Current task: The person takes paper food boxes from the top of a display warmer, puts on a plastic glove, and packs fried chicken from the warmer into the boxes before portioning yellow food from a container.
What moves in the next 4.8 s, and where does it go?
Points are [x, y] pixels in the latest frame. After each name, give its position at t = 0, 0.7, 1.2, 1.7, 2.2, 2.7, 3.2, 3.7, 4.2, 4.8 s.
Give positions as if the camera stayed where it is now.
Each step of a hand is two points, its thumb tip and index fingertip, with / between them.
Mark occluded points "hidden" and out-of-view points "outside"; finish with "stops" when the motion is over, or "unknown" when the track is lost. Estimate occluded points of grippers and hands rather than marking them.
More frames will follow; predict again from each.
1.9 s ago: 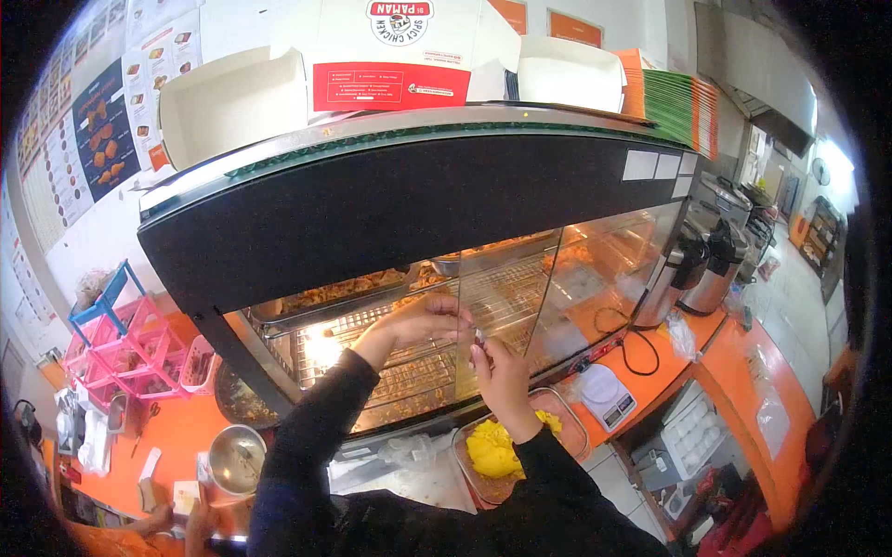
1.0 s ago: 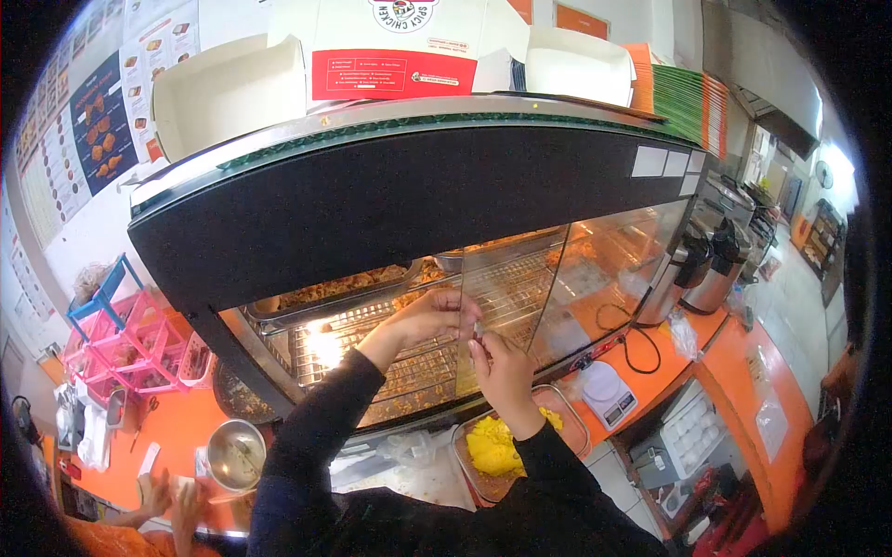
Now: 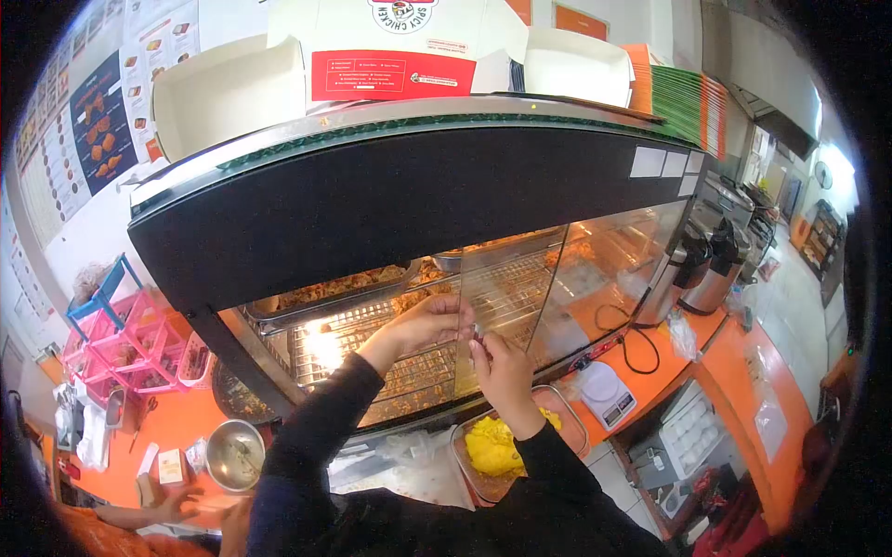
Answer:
left hand: [467, 318]/[472, 317] [467, 317]/[471, 316] [454, 309]/[469, 313] [462, 324]/[466, 324] [465, 322]/[463, 312] [465, 324]/[463, 312] [461, 313]/[470, 310] [470, 319]/[474, 323] [469, 321]/[475, 321] [470, 318]/[476, 297]

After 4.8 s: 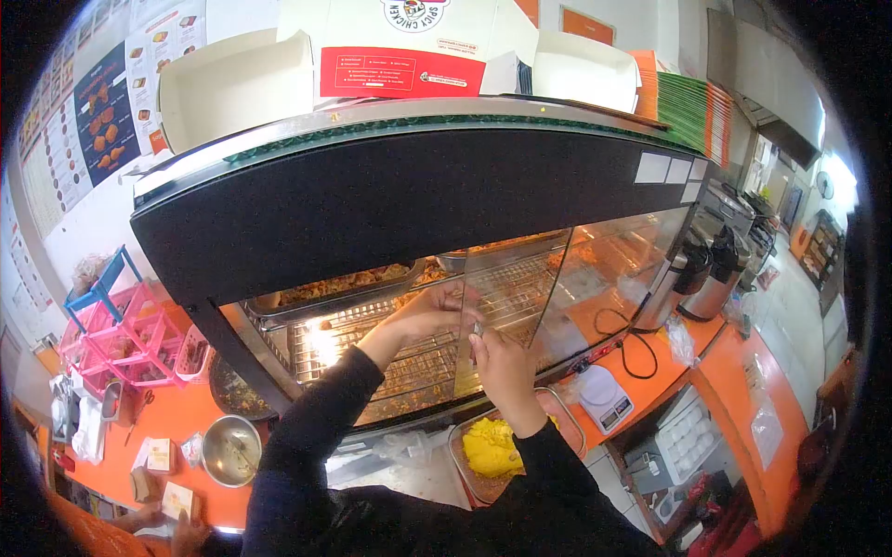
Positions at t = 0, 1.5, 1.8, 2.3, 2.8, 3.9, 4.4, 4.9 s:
left hand: [472, 319]/[478, 298] [472, 319]/[475, 321] stops

